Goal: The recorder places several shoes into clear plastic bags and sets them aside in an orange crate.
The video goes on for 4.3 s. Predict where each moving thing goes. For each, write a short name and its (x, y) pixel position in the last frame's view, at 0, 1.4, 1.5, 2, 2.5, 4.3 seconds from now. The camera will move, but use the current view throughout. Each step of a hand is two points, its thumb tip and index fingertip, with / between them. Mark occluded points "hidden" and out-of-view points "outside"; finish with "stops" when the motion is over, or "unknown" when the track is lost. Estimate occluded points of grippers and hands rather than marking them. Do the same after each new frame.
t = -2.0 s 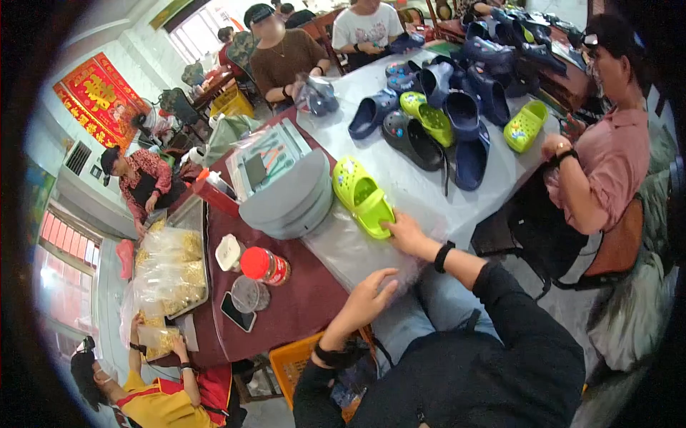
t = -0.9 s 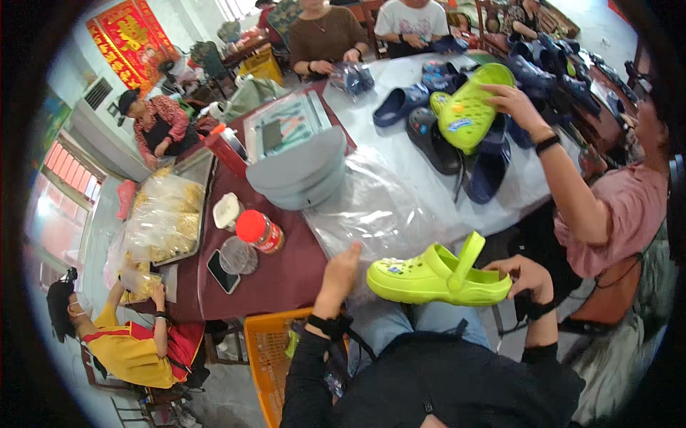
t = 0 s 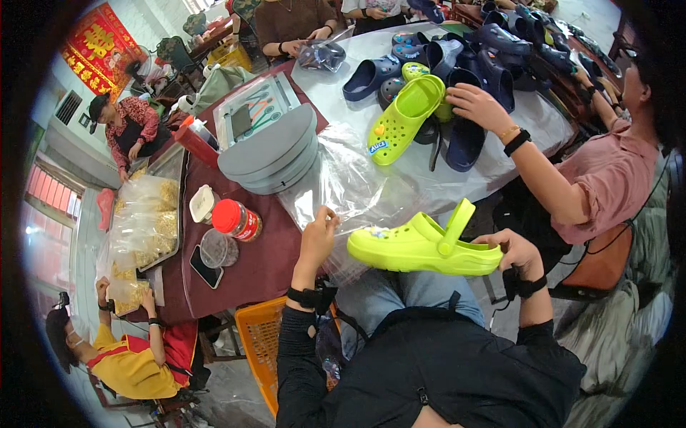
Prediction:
lime green clog: (423, 248) (397, 239) (391, 237) (388, 231) (387, 224) (362, 196)
clear plastic bag: (348, 198) (353, 193) (353, 195) (346, 197) (347, 202) (365, 186)
left hand: (336, 218)/(331, 217) (340, 224)/(334, 206) (341, 224)/(338, 206) (361, 233)/(361, 210) (391, 241)/(396, 219) (371, 227)/(374, 219)
right hand: (498, 274)/(490, 259) (445, 290)/(440, 269) (443, 286)/(434, 271) (439, 276)/(432, 268) (443, 271)/(440, 263) (401, 261)/(390, 253)

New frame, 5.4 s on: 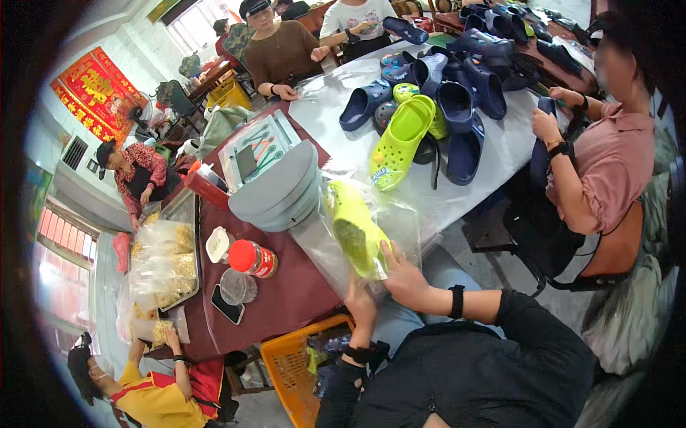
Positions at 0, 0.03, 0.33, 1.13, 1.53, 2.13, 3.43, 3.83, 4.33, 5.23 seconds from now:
lime green clog: (356, 228) (355, 228) (341, 230) (340, 226) (349, 223) (373, 194) (350, 205) (347, 205) (358, 216) (333, 221)
lime green clog with name charm: (401, 142) (401, 142) (401, 142) (403, 141) (415, 133) (463, 301) (415, 265) (398, 250) (410, 246) (371, 244)
clear plastic bag: (370, 230) (370, 230) (365, 230) (366, 230) (366, 224) (384, 199) (374, 206) (370, 208) (382, 212) (361, 225)
left hand: (359, 282)/(355, 271) (362, 282)/(360, 273) (357, 290)/(355, 279) (374, 271)/(349, 260) (387, 258)/(366, 253) (405, 234)/(378, 215) (380, 254)/(373, 256) (371, 266)/(360, 259) (373, 268)/(355, 262) (396, 300)/(374, 288)
right hand: (390, 282)/(382, 270) (389, 282)/(380, 270) (381, 281)/(370, 270) (423, 151)/(415, 135) (440, 162)/(439, 149) (491, 298)/(476, 294) (419, 259)/(411, 256) (406, 249)/(399, 242) (415, 245)/(408, 242) (374, 264)/(373, 253)

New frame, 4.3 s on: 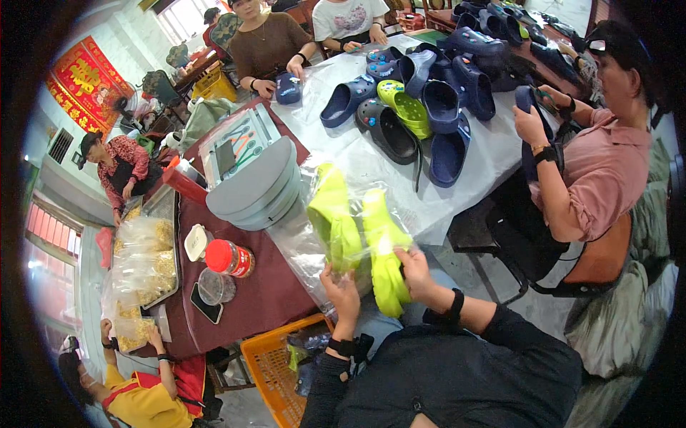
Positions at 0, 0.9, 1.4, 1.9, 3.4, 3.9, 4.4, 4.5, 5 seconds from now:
lime green clog: (334, 217) (310, 223) (307, 225) (316, 221) (346, 197) (354, 201) (353, 194) (347, 193) (343, 191)
lime green clog with name charm: (386, 250) (346, 248) (350, 247) (359, 251) (384, 187) (393, 195) (389, 192) (383, 191) (382, 192)
clear plastic bag: (359, 214) (337, 227) (337, 230) (348, 223) (365, 199) (375, 205) (372, 196) (367, 195) (364, 199)
left hand: (349, 271)/(331, 264) (372, 304)/(350, 290) (383, 285)/(350, 275) (352, 286)/(350, 281) (387, 233)/(367, 222) (374, 258)/(349, 236) (375, 244)/(350, 226) (374, 241)/(346, 227) (361, 234)/(335, 227)
right hand: (392, 249)/(385, 245) (349, 268)/(349, 257) (359, 240)/(364, 228) (382, 253)/(382, 250) (407, 233)/(407, 226) (404, 250)/(415, 214) (404, 249)/(411, 228) (404, 249)/(410, 229) (393, 244)/(403, 220)

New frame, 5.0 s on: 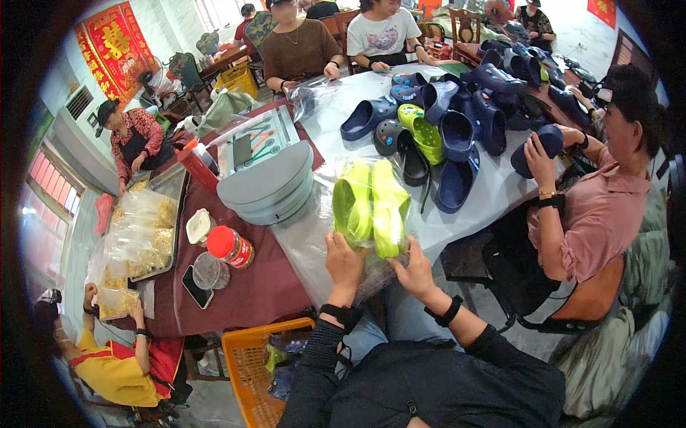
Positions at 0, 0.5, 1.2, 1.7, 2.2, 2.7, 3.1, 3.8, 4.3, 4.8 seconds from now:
lime green clog: (353, 201) (335, 206) (288, 243) (185, 387) (211, 397) (284, 395) hidden hidden hidden hidden
lime green clog with name charm: (389, 208) (370, 201) (346, 235) (214, 379) (235, 390) (308, 396) hidden hidden hidden hidden
clear plastic bag: (371, 212) (357, 206) (314, 233) (200, 382) (222, 394) (297, 394) hidden hidden hidden hidden
black clog with charms: (403, 150) (403, 150) (403, 150) (403, 150) (403, 150) (403, 150) (403, 150) (403, 150) (397, 155) (318, 218)
left hand: (363, 245)/(340, 234) (352, 240)/(333, 243) (239, 222)/(234, 239) (169, 374)/(171, 383) (192, 408)/(193, 414) (181, 356)/(182, 360) (335, 226)/(349, 229) (349, 269)/(343, 256) (351, 271)/(346, 258) (328, 252)/(296, 235)
right hand: (392, 258)/(405, 237) (393, 251)/(394, 245) (369, 181)/(367, 183) (290, 307)/(284, 304) (324, 280)/(320, 281) (330, 297)/(327, 290) (320, 326)/(310, 297) (415, 196)/(430, 182) (410, 182)/(419, 180) (382, 242)/(390, 226)

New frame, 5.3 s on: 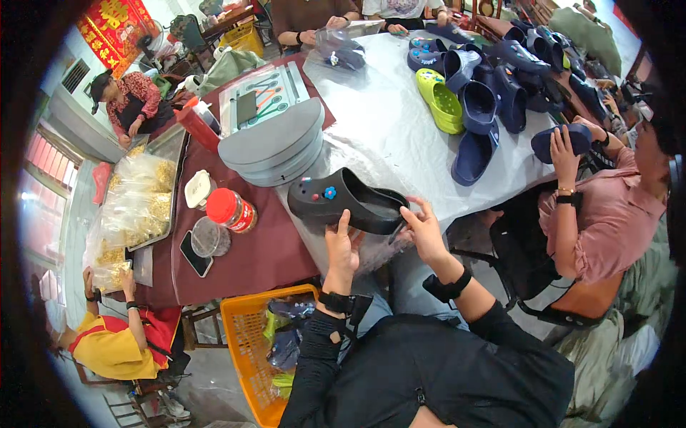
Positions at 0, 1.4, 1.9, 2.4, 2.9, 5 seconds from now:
black clog with charms: (347, 203) (344, 200) (377, 179) (421, 163) (415, 269) (383, 221)
clear plastic bag: (348, 219) (348, 219) (348, 219) (348, 219) (373, 199) (451, 196)
left hand: (346, 213)/(342, 211) (361, 224)/(358, 217) (366, 244)/(363, 228) (368, 242)/(358, 216) (346, 231)/(351, 213) (374, 223)/(379, 202)
right hand: (402, 212)/(403, 203) (371, 219)/(384, 211) (396, 222)/(401, 216) (432, 209)/(442, 209) (452, 279)/(452, 272) (389, 255)/(392, 254)

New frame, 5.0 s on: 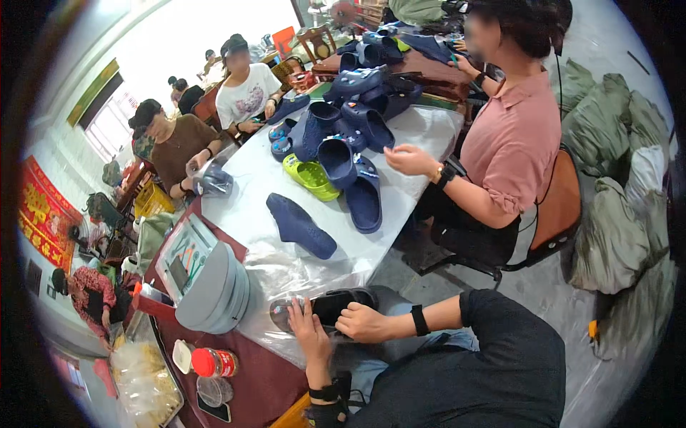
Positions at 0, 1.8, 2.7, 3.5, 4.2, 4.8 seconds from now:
black clog with charms: (322, 309) (299, 317) (298, 313) (293, 281) (274, 314) (279, 313)
clear plastic bag: (300, 294) (266, 334) (261, 324) (258, 294) (280, 297) (287, 291)
left hand: (316, 316)/(309, 297) (322, 339)/(289, 341) (294, 340)/(276, 332) (316, 313)/(298, 295) (320, 336)/(279, 335) (320, 339)/(280, 337)
right hand: (347, 330)/(348, 328) (347, 325)/(324, 295) (347, 322)/(342, 298) (334, 302)/(341, 278) (353, 187)/(351, 162) (393, 117)/(411, 94)

